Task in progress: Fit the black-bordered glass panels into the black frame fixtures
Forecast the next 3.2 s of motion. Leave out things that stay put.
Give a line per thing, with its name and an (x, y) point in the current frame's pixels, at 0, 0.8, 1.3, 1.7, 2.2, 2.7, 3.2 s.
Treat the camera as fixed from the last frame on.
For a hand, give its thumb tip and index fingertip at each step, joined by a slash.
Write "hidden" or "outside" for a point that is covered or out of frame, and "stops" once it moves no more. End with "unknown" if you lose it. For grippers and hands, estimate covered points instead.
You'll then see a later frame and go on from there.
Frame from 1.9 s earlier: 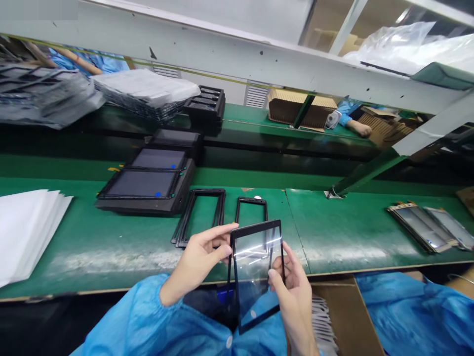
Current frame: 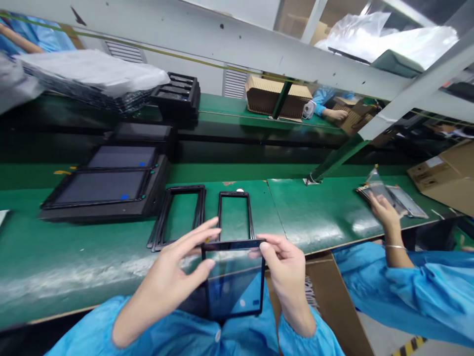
black-bordered glass panel: (234, 279) (231, 266) (233, 275) (230, 278) (224, 282) (233, 283) (231, 265)
thin black plastic frame: (234, 279) (231, 266) (233, 275) (230, 278) (224, 282) (233, 283) (231, 265)
left hand: (219, 262)/(224, 232) (212, 241)/(200, 230) (219, 252)/(223, 224) (232, 255)/(242, 252) (221, 244)/(230, 235) (227, 272)/(237, 233) (207, 239)/(201, 228)
right hand: (254, 241)/(250, 238) (279, 236)/(269, 249) (268, 250)/(262, 246) (257, 254)/(251, 246) (264, 239)/(247, 246) (239, 251)/(235, 264) (278, 245)/(270, 239)

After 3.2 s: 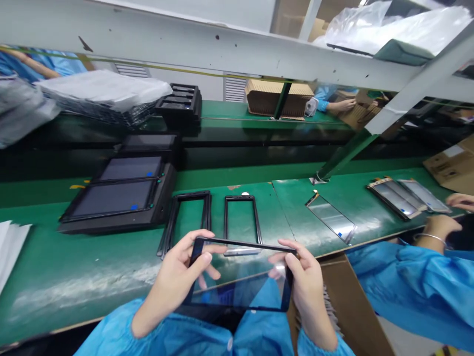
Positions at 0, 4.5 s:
left hand: (215, 248)/(209, 236) (233, 199)/(231, 193)
right hand: (287, 251)/(279, 245) (305, 223)/(310, 218)

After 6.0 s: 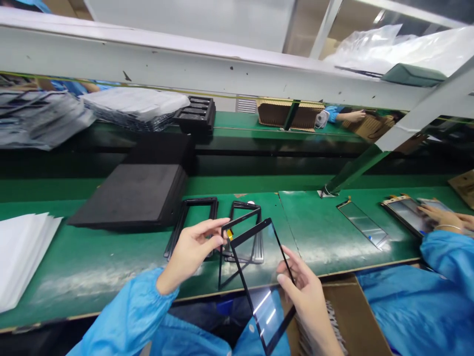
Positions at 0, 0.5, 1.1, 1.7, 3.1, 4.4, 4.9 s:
black-bordered glass panel: (265, 284) (262, 286) (254, 276) (251, 276) (245, 293) (243, 289) (237, 298)
thin black plastic frame: (240, 247) (238, 262) (247, 276) (251, 275) (245, 293) (243, 290) (237, 298)
left hand: (225, 238)/(229, 221) (221, 248)/(225, 232) (224, 247)/(226, 229) (223, 245)/(223, 226) (241, 282)/(255, 241) (240, 261)/(248, 260) (238, 255)/(247, 245)
right hand: (278, 271)/(281, 247) (273, 276)/(277, 249) (269, 274)/(279, 251) (264, 273)/(274, 250) (252, 262)/(251, 241) (282, 270)/(278, 264) (276, 255)/(262, 257)

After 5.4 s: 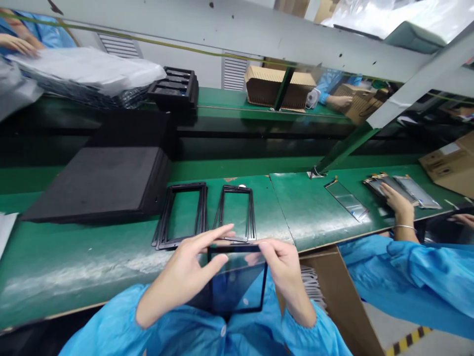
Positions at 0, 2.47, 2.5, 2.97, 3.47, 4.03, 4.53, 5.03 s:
black-bordered glass panel: (237, 279) (84, 182) stops
thin black plastic frame: (237, 279) (84, 183) stops
black-bordered glass panel: (347, 201) (297, 246) (297, 247) (289, 255) (264, 266) (258, 259) (256, 259) (253, 262)
thin black plastic frame: (236, 214) (232, 214) (232, 214) (242, 216) (247, 244) (254, 256) stops
left hand: (231, 256)/(236, 229) (223, 187)/(220, 183) (227, 187)/(224, 182) (230, 193)/(233, 184) (229, 226)/(234, 207) (233, 231)/(234, 210) (232, 231)/(231, 209) (231, 230)/(230, 211)
right hand: (253, 240)/(243, 249) (298, 258)/(297, 248) (301, 259)/(298, 250) (300, 254)/(309, 233) (271, 258)/(279, 232) (268, 257)/(280, 233) (266, 258)/(278, 233) unknown

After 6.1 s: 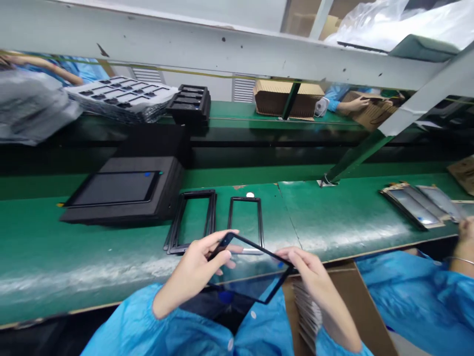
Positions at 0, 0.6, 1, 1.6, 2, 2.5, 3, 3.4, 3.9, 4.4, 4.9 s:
black-bordered glass panel: (244, 269) (246, 274) (242, 273) (248, 274) (248, 286) (236, 286) (240, 284) (244, 285) (249, 268) (251, 280) (232, 280)
thin black plastic frame: (244, 269) (246, 274) (242, 273) (248, 274) (248, 286) (236, 286) (240, 284) (244, 285) (249, 268) (251, 280) (232, 280)
left hand: (233, 248)/(237, 230) (221, 246)/(219, 233) (218, 248)/(215, 234) (219, 248)/(214, 227) (239, 254)/(243, 255) (255, 265)/(268, 257) (240, 248)/(246, 244) (238, 254)/(244, 239) (230, 244)/(228, 227) (248, 256)/(257, 248) (238, 248)/(251, 226)
right hand: (284, 247)/(272, 254) (300, 255)/(287, 268) (297, 253)/(285, 265) (294, 256)/(290, 249) (290, 261)/(289, 256) (272, 261)/(266, 253) (279, 241)/(266, 249) (279, 246)/(263, 260) (299, 246)/(286, 240) (284, 261)/(281, 256) (272, 249)/(261, 236)

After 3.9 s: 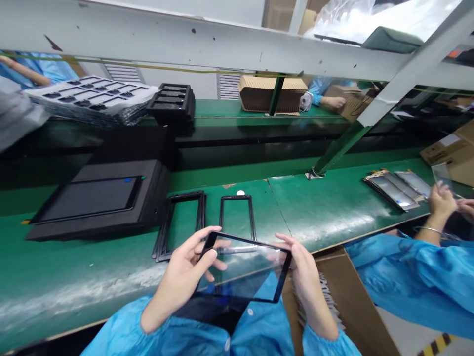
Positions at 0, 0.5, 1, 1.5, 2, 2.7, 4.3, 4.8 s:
black-bordered glass panel: (242, 268) (245, 279) (225, 282) (102, 158) (114, 161) stops
thin black plastic frame: (242, 268) (245, 279) (225, 282) (106, 161) (114, 162) stops
black-bordered glass panel: hidden hidden hidden hidden hidden (325, 219) (254, 263) (249, 263)
thin black plastic frame: (238, 222) (238, 222) (238, 222) (238, 222) (238, 222) (238, 222) (252, 261) (254, 264)
left hand: (219, 246)/(218, 228) (239, 256)/(248, 247) (228, 250)/(240, 226) (67, 146)/(68, 149) (75, 158)/(81, 156) (230, 197)/(228, 192) (227, 240)/(230, 221) (226, 239)/(227, 220)
right hand: (290, 240)/(277, 236) (275, 257)/(272, 253) (263, 246)/(252, 234) (271, 226)/(268, 225) (269, 226)/(266, 225) (303, 219)/(300, 213) (267, 261)/(276, 238) (265, 262)/(272, 240)

